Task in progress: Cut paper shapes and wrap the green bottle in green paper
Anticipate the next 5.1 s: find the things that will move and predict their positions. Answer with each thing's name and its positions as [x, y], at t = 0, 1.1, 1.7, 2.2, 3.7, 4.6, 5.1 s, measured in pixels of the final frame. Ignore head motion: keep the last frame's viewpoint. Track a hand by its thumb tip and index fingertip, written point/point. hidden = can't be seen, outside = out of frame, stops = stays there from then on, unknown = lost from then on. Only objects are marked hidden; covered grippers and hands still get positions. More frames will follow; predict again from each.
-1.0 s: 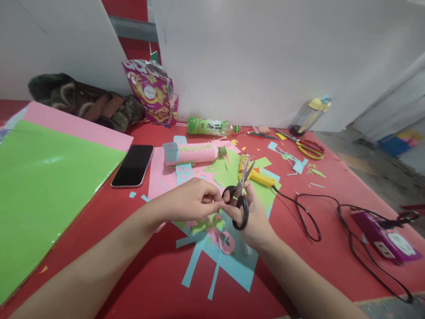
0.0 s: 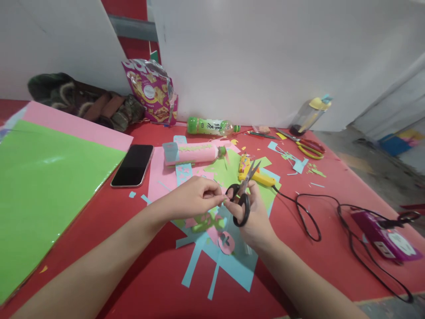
black-handled scissors: [242, 190] [224, 198] [224, 198] [223, 198] [224, 198] [222, 200] [220, 201]
small green paper piece: [224, 198] [220, 179] [220, 180] [220, 179] [219, 178] [217, 181] [215, 183]
left hand: [227, 198]/[215, 208] [218, 178]/[208, 189] [218, 179]/[209, 189] [217, 180]/[209, 190] [217, 179]/[210, 189] [215, 181]/[207, 191] [212, 183]/[201, 193]
right hand: [225, 202]/[242, 192] [231, 214]/[226, 205] [233, 213]/[226, 205] [232, 213]/[226, 204] [231, 212]/[227, 206] [229, 215]/[226, 208] [227, 217]/[226, 209]

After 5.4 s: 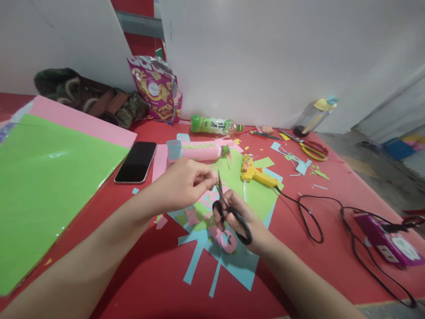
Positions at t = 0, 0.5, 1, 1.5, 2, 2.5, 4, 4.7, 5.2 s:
black-handled scissors: [224, 200] [223, 200] [223, 201] [231, 194] [241, 188] [230, 194] [214, 209] stops
small green paper piece: [218, 183] [217, 182] [218, 182] [219, 174] [225, 198] [216, 208] [201, 195] [203, 198] [204, 199]
left hand: [214, 182]/[203, 191] [211, 184]/[201, 191] [213, 183]/[203, 192] [216, 174]/[209, 185] [224, 200]/[218, 212] [212, 206]/[211, 220] [199, 192]/[197, 203] [202, 195]/[199, 208] [202, 197]/[198, 210]
right hand: [229, 215]/[229, 208] [230, 215]/[230, 209] [227, 217]/[228, 209] [227, 202]/[233, 197] [224, 199]/[241, 192] [214, 211]/[231, 197] [214, 214]/[219, 212] stops

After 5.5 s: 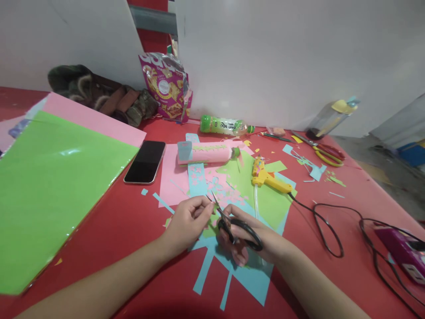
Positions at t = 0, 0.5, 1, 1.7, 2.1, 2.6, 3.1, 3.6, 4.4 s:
black-handled scissors: [225, 219] [223, 217] [222, 217] [220, 218] [218, 222] [217, 223] [216, 223] [216, 223] [238, 207]
small green paper piece: [216, 206] [215, 205] [215, 206] [215, 205] [214, 210] [215, 209] [215, 210] [214, 210] [223, 222]
left hand: [214, 204]/[209, 218] [214, 203]/[210, 215] [215, 203]/[209, 216] [213, 202]/[208, 216] [214, 206]/[207, 222] [216, 206]/[209, 224] [215, 208]/[210, 224] [215, 206]/[209, 222] [223, 225]/[211, 236]
right hand: [230, 226]/[229, 223] [228, 225]/[228, 223] [227, 225]/[229, 223] [224, 223]/[225, 224] [220, 230]/[221, 230] [217, 230]/[219, 233] [214, 231]/[219, 233] [213, 232]/[220, 232] [223, 225]/[240, 210]

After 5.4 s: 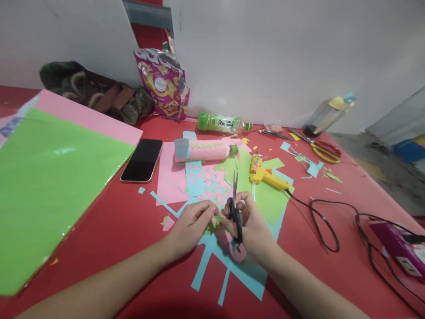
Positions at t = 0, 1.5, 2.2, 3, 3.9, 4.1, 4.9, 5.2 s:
small green paper piece: [218, 215] [226, 179] [230, 185] [229, 188] stops
left hand: [215, 206]/[215, 221] [222, 178]/[221, 188] [226, 184]/[223, 197] [224, 188]/[223, 200] stops
right hand: [219, 222]/[237, 206] [234, 217]/[238, 209] [242, 225]/[238, 213] [240, 226]/[236, 214] stops

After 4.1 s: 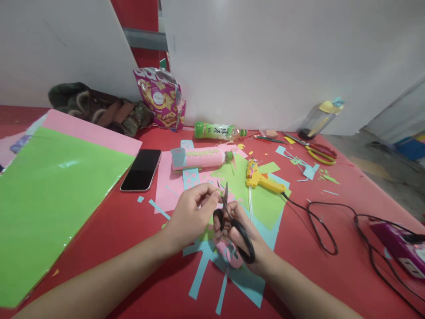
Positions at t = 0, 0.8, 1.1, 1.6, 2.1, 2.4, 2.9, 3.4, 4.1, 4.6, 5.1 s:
left hand: [218, 192]/[217, 204] [217, 193]/[216, 206] [217, 194]/[215, 206] [216, 193]/[215, 206] [216, 192]/[214, 205] [214, 193]/[212, 206] [215, 195]/[210, 207] [215, 196]/[209, 209] [213, 196]/[212, 208] [215, 197]/[213, 209] [216, 191]/[215, 204]
right hand: [234, 230]/[229, 219] [234, 230]/[227, 219] [233, 230]/[227, 220] [231, 228]/[228, 221] [228, 228]/[227, 221] [228, 230]/[227, 222] [227, 231]/[227, 221] [226, 231]/[226, 223] [224, 230]/[227, 222] [226, 231]/[227, 221] [229, 222]/[230, 217]

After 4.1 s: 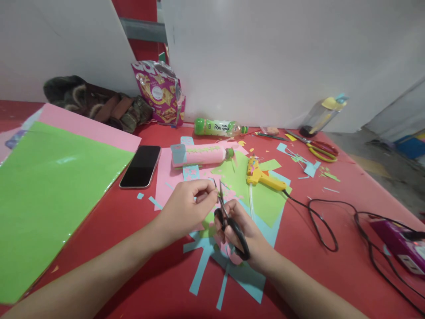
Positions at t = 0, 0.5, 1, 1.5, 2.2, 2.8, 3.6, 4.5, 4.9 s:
black-handled scissors: [224, 212] [224, 212] [227, 209] [239, 200] [249, 200] [249, 198] [246, 204] [250, 200] [249, 200]
small green paper piece: [220, 194] [220, 194] [220, 186] [225, 196] [227, 209] stops
left hand: [214, 193]/[213, 205] [216, 194]/[214, 206] [218, 188]/[216, 201] [222, 195]/[217, 209] [227, 212]/[218, 225] [224, 216]/[221, 221] [224, 206]/[221, 219] stops
right hand: [226, 228]/[229, 219] [228, 229]/[228, 218] [231, 220]/[231, 214] [231, 212]/[241, 206] [230, 209]/[249, 203] [231, 208]/[250, 202] [226, 220]/[251, 209] [233, 206]/[253, 204] [232, 207]/[252, 204]

